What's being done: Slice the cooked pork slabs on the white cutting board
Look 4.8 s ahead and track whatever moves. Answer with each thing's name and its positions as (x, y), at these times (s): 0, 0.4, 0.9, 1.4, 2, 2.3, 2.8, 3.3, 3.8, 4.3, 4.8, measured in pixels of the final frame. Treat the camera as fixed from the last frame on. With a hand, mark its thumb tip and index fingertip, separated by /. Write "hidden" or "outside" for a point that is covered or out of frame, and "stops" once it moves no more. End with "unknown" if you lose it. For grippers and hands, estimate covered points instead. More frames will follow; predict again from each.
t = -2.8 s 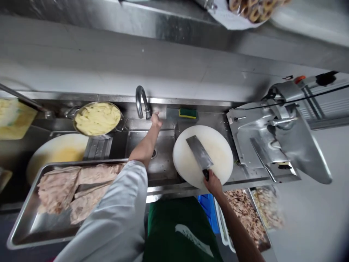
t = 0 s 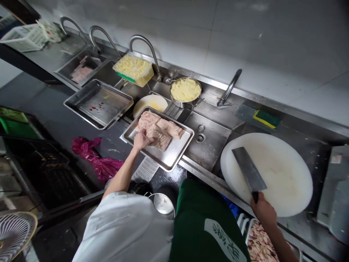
black-handled cleaver: (249, 170) (260, 173) (296, 188) (271, 174) (268, 177) (268, 177) (267, 183) (262, 175) (260, 195) (263, 202) (264, 201)
cooked pork slab: hidden (177, 136) (267, 180) (265, 178) (261, 177) (260, 178) (260, 178) (260, 177) (268, 174) stops
cooked pork strip: hidden hidden hidden hidden hidden hidden hidden hidden (252, 180) (249, 179) (219, 162)
right hand: (253, 198)/(257, 196) (266, 201)/(266, 198) (305, 217)/(301, 212) (277, 206)/(272, 204) (275, 201)/(272, 201) (275, 198)/(272, 199) (275, 206)/(272, 207) (269, 201)/(266, 201) (274, 243)/(270, 245) (274, 239)/(271, 240) (275, 237)/(273, 238)

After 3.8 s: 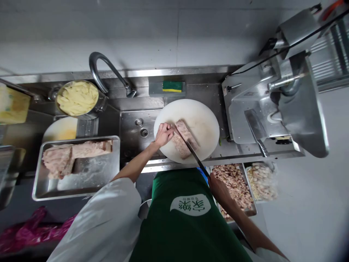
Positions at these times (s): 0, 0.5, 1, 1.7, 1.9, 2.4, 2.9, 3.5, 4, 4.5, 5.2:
black-handled cleaver: (193, 151) (196, 155) (197, 154) (205, 149) (214, 140) (210, 140) (195, 136) (195, 142) (193, 139) (189, 129) (191, 137)
cooked pork slab: (185, 135) (186, 135) (186, 135) (186, 135) (186, 135) (184, 140) (173, 146) stops
cooked pork strip: (180, 146) (179, 146) (150, 150) (98, 170) stops
left hand: (173, 133)/(176, 131) (171, 145)/(174, 136) (140, 162)/(137, 152) (99, 171)/(90, 167) (134, 145)/(134, 137) (179, 145)/(177, 136) (192, 141)/(194, 141) (191, 140)/(192, 141) stops
right hand: (208, 179)/(209, 181) (208, 176)/(208, 177) (209, 173)/(209, 174) (210, 169)/(213, 173) (219, 163)/(219, 165) (215, 158)/(214, 156) (204, 153)/(204, 152) (210, 162)/(206, 158) (211, 159)/(206, 155) (204, 149)/(199, 146) (208, 158)/(203, 154)

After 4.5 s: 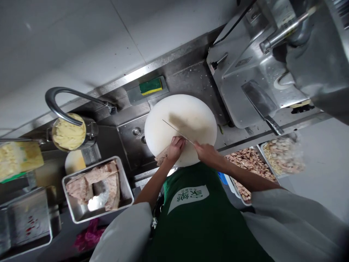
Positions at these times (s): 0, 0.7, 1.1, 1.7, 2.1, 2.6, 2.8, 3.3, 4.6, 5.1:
black-handled cleaver: (178, 132) (184, 139) (172, 125) (188, 144) (175, 129) (166, 121) (176, 133) (167, 121) (182, 143) (186, 137)
left hand: (185, 142)/(186, 142) (185, 143)/(186, 143) (184, 143)/(185, 141) (184, 143)/(185, 143) (184, 143)/(185, 143) (183, 144)/(184, 142) (183, 144)/(184, 143) (182, 145)/(184, 142) (173, 151)/(172, 142) (183, 147)/(186, 145)
right hand: (200, 149)/(195, 146) (207, 158)/(201, 153) (190, 142)/(186, 137) (204, 159)/(199, 153) (195, 146)/(190, 141) (186, 140)/(181, 134) (198, 152)/(193, 145) (186, 139)/(181, 132) (197, 158)/(195, 153) (200, 158)/(198, 155)

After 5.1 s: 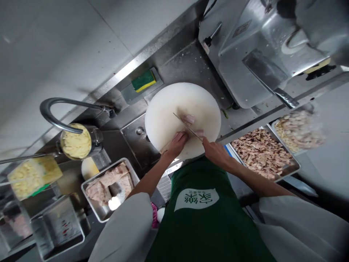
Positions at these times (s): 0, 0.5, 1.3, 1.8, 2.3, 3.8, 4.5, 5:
black-handled cleaver: (188, 127) (189, 137) (180, 129) (187, 116) (196, 150) (169, 117) (166, 119) (185, 138)
cooked pork slab: (172, 144) (171, 144) (170, 144) (172, 145) (158, 142) (170, 143) stops
left hand: (187, 139)/(189, 136) (187, 140)/(189, 138) (186, 139)/(187, 139) (184, 144)/(180, 135) (161, 136)/(154, 133) (183, 137)/(185, 136) stops
right hand: (206, 147)/(204, 144) (216, 165)/(210, 164) (200, 147)/(195, 147) (204, 138)/(203, 135) (217, 163)/(216, 162) (189, 134)/(185, 133) (190, 136)/(185, 133) (206, 153)/(201, 153)

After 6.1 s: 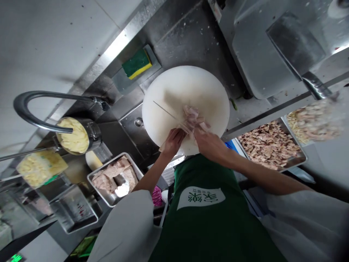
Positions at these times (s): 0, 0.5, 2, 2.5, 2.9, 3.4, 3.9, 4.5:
black-handled cleaver: (172, 117) (165, 107) (195, 124) (193, 134) (181, 123) (193, 135) (175, 122) (168, 111)
cooked pork slab: (170, 142) (171, 142) (171, 136) stops
left hand: (184, 136)/(186, 134) (184, 138)/(185, 133) (184, 130)/(186, 127) stops
right hand: (200, 138)/(194, 132) (185, 123)/(182, 117) (212, 147)/(216, 147) (212, 157)/(217, 159) (202, 144)/(204, 142) (215, 160)/(219, 163) (199, 141)/(201, 141) (189, 128)/(190, 127)

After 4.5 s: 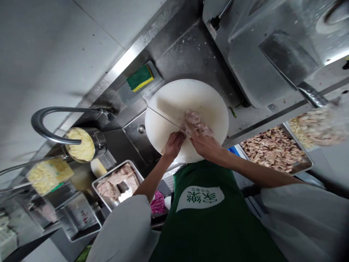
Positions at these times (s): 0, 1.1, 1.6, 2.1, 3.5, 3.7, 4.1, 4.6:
black-handled cleaver: (169, 122) (180, 135) (181, 137) (165, 122) (171, 132) (162, 125) (173, 134) (188, 145)
right hand: (190, 138)/(191, 136) (200, 154)/(200, 152) (205, 160)/(208, 159) (187, 139)/(187, 134) (194, 149)/(195, 148) (185, 141)/(187, 139) (195, 151)/(196, 149) (209, 163)/(213, 164)

